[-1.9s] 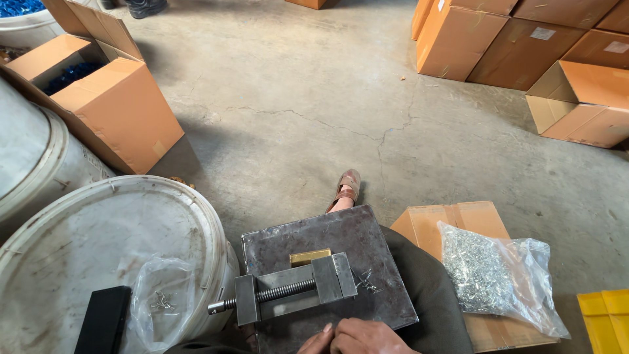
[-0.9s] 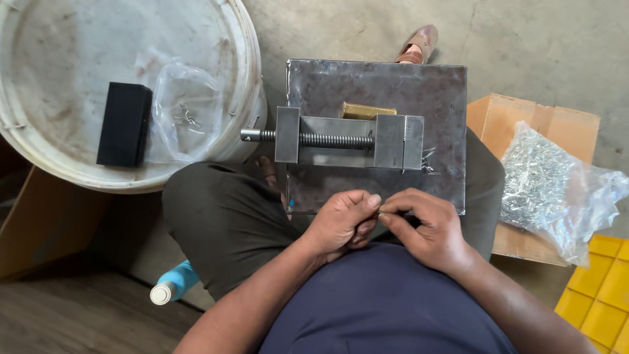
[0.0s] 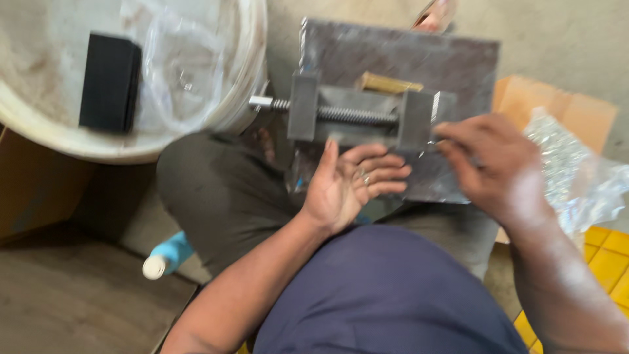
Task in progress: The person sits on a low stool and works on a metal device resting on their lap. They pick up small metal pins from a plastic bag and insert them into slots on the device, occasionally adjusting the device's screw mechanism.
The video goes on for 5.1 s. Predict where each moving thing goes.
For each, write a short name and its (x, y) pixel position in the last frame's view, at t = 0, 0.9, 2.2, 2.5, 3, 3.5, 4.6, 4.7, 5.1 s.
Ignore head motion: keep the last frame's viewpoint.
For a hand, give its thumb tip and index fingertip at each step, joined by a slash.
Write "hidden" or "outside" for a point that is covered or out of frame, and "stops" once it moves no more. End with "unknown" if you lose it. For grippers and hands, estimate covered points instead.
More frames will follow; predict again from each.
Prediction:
small bunch of metal pins: (365, 177) hidden (367, 189) (368, 190) (362, 183) hidden hidden hidden hidden
small metal pin: hidden hidden hidden hidden hidden hidden (394, 180) (396, 179) (452, 140)
left hand: (326, 140)/(384, 152) (325, 140)/(387, 149) (362, 157)/(380, 173) (359, 152)/(383, 170) (329, 140)/(383, 154) (333, 143)/(388, 152) (385, 180)/(392, 187) (386, 180)/(393, 188) (371, 168)/(387, 169)
right hand: (448, 145)/(451, 131) (372, 190)/(370, 177) (451, 142)/(456, 136) (447, 143)/(449, 135) (428, 167)/(430, 158) (375, 194)/(371, 181) (399, 182)/(408, 174) (403, 182)/(407, 175) (453, 144)/(462, 140)

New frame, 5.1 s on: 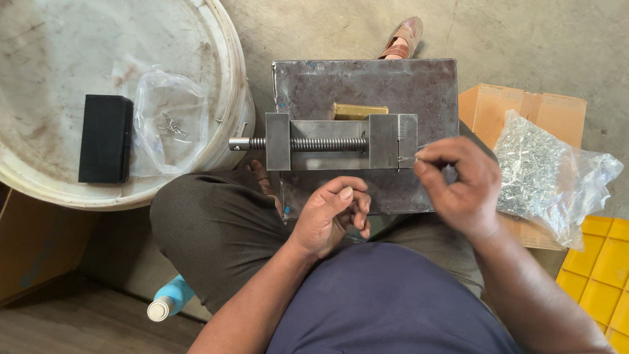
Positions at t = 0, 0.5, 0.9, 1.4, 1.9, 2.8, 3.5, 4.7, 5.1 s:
small metal pin: (417, 157) (404, 156) hidden hidden hidden hidden hidden hidden hidden
left hand: (348, 191)/(364, 190) (335, 181)/(365, 186) (319, 172)/(366, 178) (312, 169)/(363, 172) (318, 172)/(366, 173) (312, 172)/(364, 172) (320, 174)/(366, 172) (350, 187)/(368, 188) (368, 204)/(367, 211)
right hand: (419, 161)/(425, 156) (413, 158)/(418, 155) (415, 160)/(417, 152) (356, 208)/(348, 192) (355, 212)/(352, 205) (353, 212)/(350, 198) (358, 215)/(357, 207) (368, 207)/(379, 203) (376, 213)/(374, 204)

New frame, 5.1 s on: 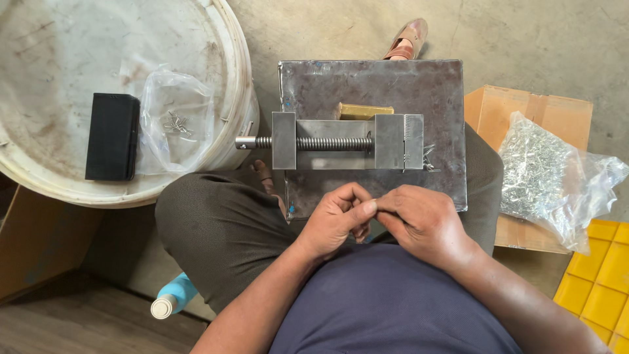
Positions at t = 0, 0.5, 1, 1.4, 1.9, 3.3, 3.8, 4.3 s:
small metal pin: (372, 203) (368, 204) (408, 155) (404, 158) hidden hidden hidden hidden
left hand: (371, 204)/(369, 211) (359, 194)/(361, 210) (341, 186)/(360, 191) (338, 185)/(364, 188) (318, 172)/(365, 171) (364, 202)/(372, 209) stops
right hand: (378, 213)/(377, 204) (374, 214)/(379, 201) (419, 159)/(422, 153) (412, 164)/(413, 153) (365, 211)/(361, 200) (416, 157)/(421, 150) (411, 160)/(414, 152) (411, 161)/(414, 153)

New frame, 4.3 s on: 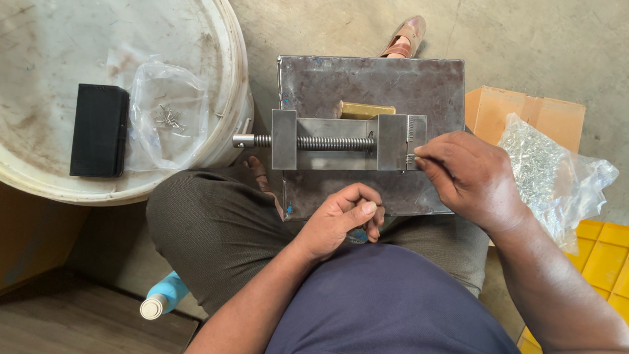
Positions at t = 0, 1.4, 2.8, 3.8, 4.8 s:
left hand: (371, 203)/(380, 208) (365, 195)/(378, 193) (372, 202)/(381, 206) (371, 206)/(379, 204) (360, 202)/(368, 200)
right hand: (419, 160)/(423, 152) (435, 148)/(438, 142) (426, 157)/(431, 150) (436, 139)/(434, 130) (404, 165)/(404, 132)

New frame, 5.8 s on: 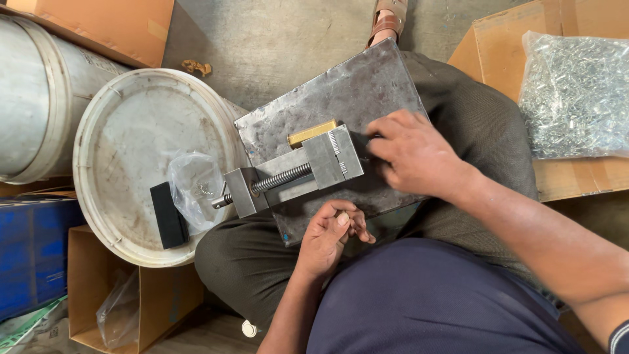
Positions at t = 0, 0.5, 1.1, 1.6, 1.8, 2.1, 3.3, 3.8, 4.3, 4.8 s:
small bunch of metal pins: hidden hidden (389, 147) (389, 147) (384, 147) (385, 146) (390, 144) (404, 184) (377, 238) (357, 230)
left hand: (343, 218)/(355, 210) (345, 217)/(356, 211) (351, 218)/(361, 210) (360, 223)/(370, 213) (364, 222)/(374, 214) (362, 221)/(371, 213) (346, 204)/(361, 200) (348, 200)/(375, 198) (370, 204)/(391, 218) (367, 222)/(374, 235)
right hand: (380, 166)/(375, 151) (370, 161)/(369, 149) (407, 134)/(403, 118) (392, 163)/(388, 134) (393, 156)/(395, 146) (385, 154)/(391, 143) (394, 152)/(399, 145) (411, 187)/(415, 178) (375, 241)/(374, 233) (372, 236)/(373, 224)

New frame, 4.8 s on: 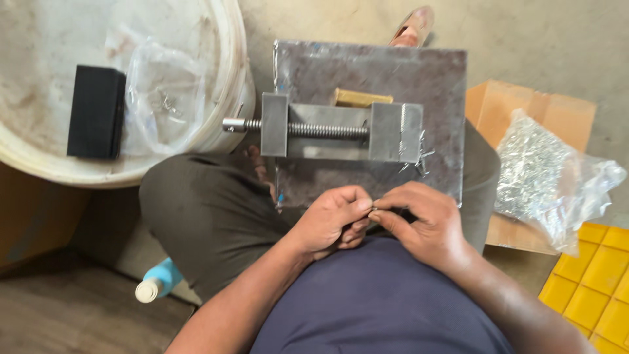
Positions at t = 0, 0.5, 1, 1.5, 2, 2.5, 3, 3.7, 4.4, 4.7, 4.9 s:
small bunch of metal pins: (352, 204) (341, 187) (341, 189) (341, 191) hidden hidden hidden (348, 190) hidden hidden hidden
small metal pin: (374, 206) (414, 139) (409, 138) hidden hidden hidden hidden hidden hidden hidden hidden
left hand: (367, 199)/(366, 213) (319, 160)/(349, 172) (311, 158)/(361, 166) (305, 152)/(360, 160) (351, 179)/(362, 176) (348, 174)/(361, 181) (341, 169)/(366, 179) (315, 152)/(367, 156) (322, 156)/(373, 157) (359, 177)/(376, 186) (360, 178)/(367, 193)
right hand: (375, 214)/(382, 202) (428, 142)/(431, 137) (420, 148)/(421, 135) (350, 201)/(343, 187) (363, 199)/(364, 187) (423, 145)/(430, 141) (418, 147)/(422, 139) (359, 194)/(354, 181) (361, 194)/(357, 184) (367, 188)/(371, 182) (370, 187)/(374, 182)

